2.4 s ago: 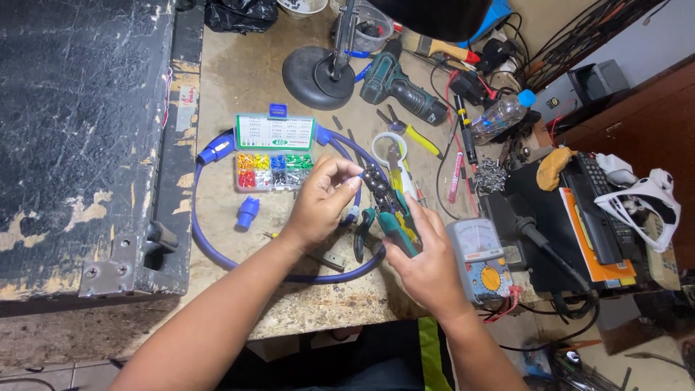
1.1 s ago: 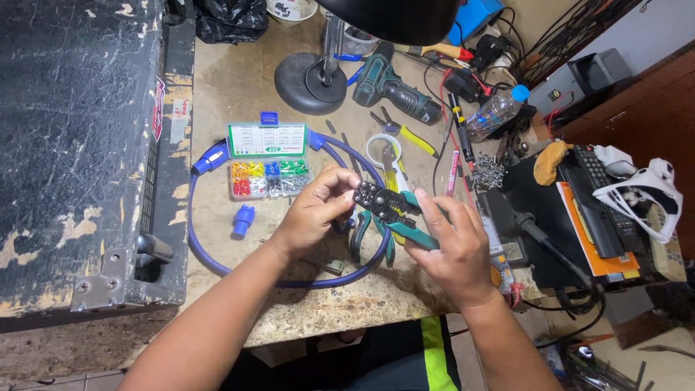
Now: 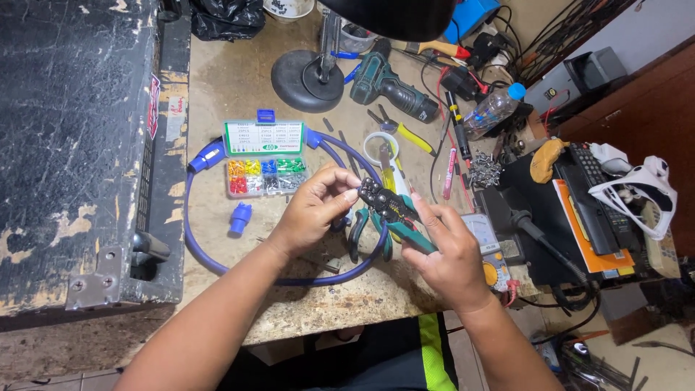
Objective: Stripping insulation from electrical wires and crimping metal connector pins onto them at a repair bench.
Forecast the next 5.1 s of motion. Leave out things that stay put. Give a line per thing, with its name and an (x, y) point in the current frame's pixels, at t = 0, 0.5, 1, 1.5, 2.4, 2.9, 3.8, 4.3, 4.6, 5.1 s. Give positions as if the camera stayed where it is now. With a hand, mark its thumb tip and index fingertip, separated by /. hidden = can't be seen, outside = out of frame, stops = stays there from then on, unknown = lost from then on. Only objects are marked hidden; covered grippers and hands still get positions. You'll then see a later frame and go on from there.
green-handled wire crimper: (395, 211) (396, 211) (394, 209) (397, 209) (399, 207) (399, 209) (400, 211) (409, 214) (413, 221) (411, 232)
left hand: (357, 191)/(360, 182) (357, 191)/(359, 180) (355, 191)/(355, 183) (359, 196)/(360, 185) (356, 191)/(360, 182) (360, 192)/(365, 185) (361, 194)/(363, 189) (364, 201)/(368, 195) (367, 218)/(375, 214) (366, 246)/(377, 242)
right hand: (407, 245)/(414, 196) (407, 243)/(412, 196) (410, 241)/(410, 192) (417, 242)/(416, 194) (416, 236)/(412, 194) (415, 238)/(414, 191) (419, 239)/(415, 196) (420, 234)/(422, 192) (427, 235)/(424, 195) (426, 238)/(417, 201)

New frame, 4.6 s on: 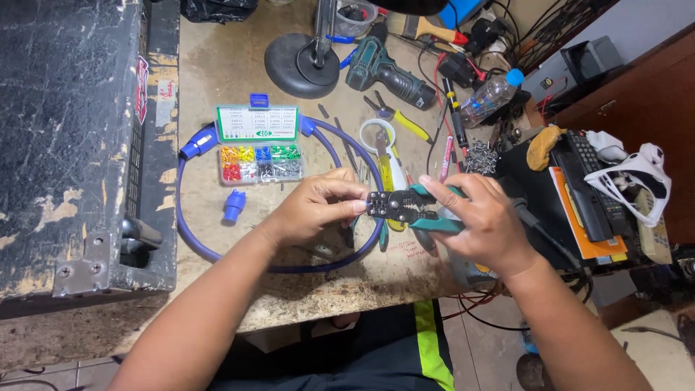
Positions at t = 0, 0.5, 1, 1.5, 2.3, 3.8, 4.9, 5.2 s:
green-handled wire crimper: (410, 207) (408, 219) (406, 227) (407, 231) (408, 232) (376, 140) (383, 140) (383, 140)
blue cable: (311, 268) (308, 267) (305, 267) (308, 267) (308, 268) (305, 271) (325, 270) (329, 273)
left hand: (364, 204)/(371, 201) (362, 233)/(373, 229) (361, 243)/(373, 240) (362, 243)/(374, 240) (361, 248)/(367, 250) (321, 148)/(327, 149) (310, 180)/(302, 161) (274, 242)/(260, 233)
right hand: (424, 221)/(422, 181) (423, 225)/(414, 187) (420, 231)/(408, 198) (419, 247)/(411, 203) (420, 245)/(411, 205) (362, 161)/(390, 129) (317, 157)/(313, 163) (286, 207)/(283, 211)

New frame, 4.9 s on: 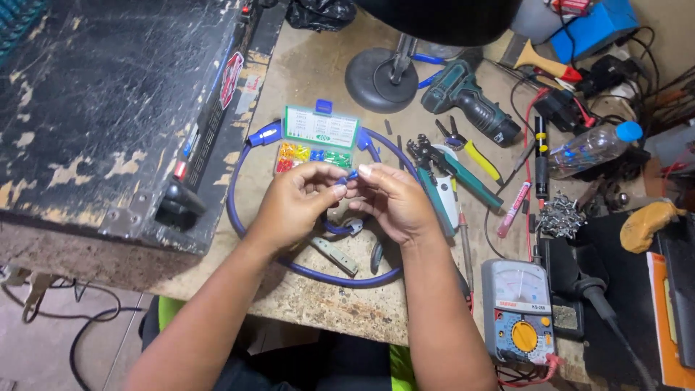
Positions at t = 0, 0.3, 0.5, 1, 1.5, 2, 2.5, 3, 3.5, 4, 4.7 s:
blue cable: (337, 281) (342, 279) (345, 277) (329, 278) (334, 282) (333, 281) (330, 282) (326, 279) stops
blue connector insert: (277, 196) (277, 196) (277, 196) (281, 191) (286, 188) (354, 121) (358, 134) (339, 133) (351, 140) (346, 135) (355, 141)
left hand: (345, 189)/(344, 169) (298, 238)/(289, 227) (277, 245)/(271, 237) (282, 202)/(272, 188) (290, 201)/(287, 180) (341, 123)/(348, 98) (341, 128)/(350, 115) (320, 119)/(334, 107) (332, 124)/(345, 101) (331, 125)/(342, 106) (340, 130)/(353, 121)
right hand: (361, 169)/(356, 174) (316, 210)/(314, 212) (376, 170)/(375, 163) (309, 227)/(310, 199) (343, 187)/(346, 167) (375, 172)/(376, 160) (367, 173)/(372, 162) (363, 175)/(369, 163) (366, 174)/(371, 161) (358, 177)/(365, 165) (364, 173)/(365, 162)

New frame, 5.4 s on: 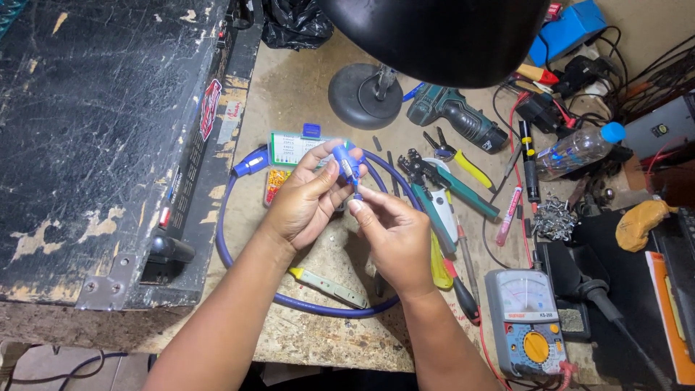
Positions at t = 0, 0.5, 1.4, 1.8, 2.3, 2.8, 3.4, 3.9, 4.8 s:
blue connector insert: (345, 163) (346, 162) (343, 164) (336, 159) (338, 163) (342, 174) (348, 175) stops
red and black screwdriver: (458, 282) (458, 282) (461, 288) (462, 290) (486, 276) (478, 283) (471, 273) (476, 274) (476, 230)
left hand: (335, 159)/(341, 143) (334, 163)/(337, 140) (326, 156)/(336, 157) (321, 150)/(331, 154) (323, 152)/(331, 158) (333, 159)/(346, 159) (338, 162)/(348, 157) (344, 166)/(350, 167) (340, 167)/(348, 166)
right hand: (355, 205)/(359, 189) (364, 200)/(365, 184) (367, 205)/(367, 200) (461, 252)/(465, 244) (489, 312)/(507, 307) (493, 319)/(507, 312) (484, 307)/(495, 298) (495, 311)/(503, 296) (500, 234)/(483, 262)

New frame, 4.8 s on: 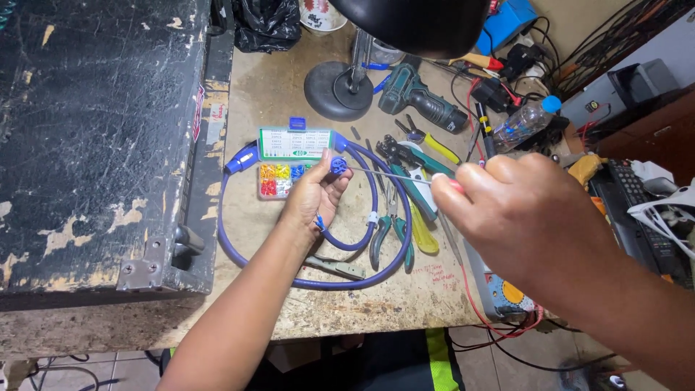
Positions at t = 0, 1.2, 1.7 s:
red and black screwdriver: (456, 188) (475, 179) (474, 184)
right hand: (478, 180)/(468, 203) (428, 169)/(430, 190) (427, 165)/(428, 190)

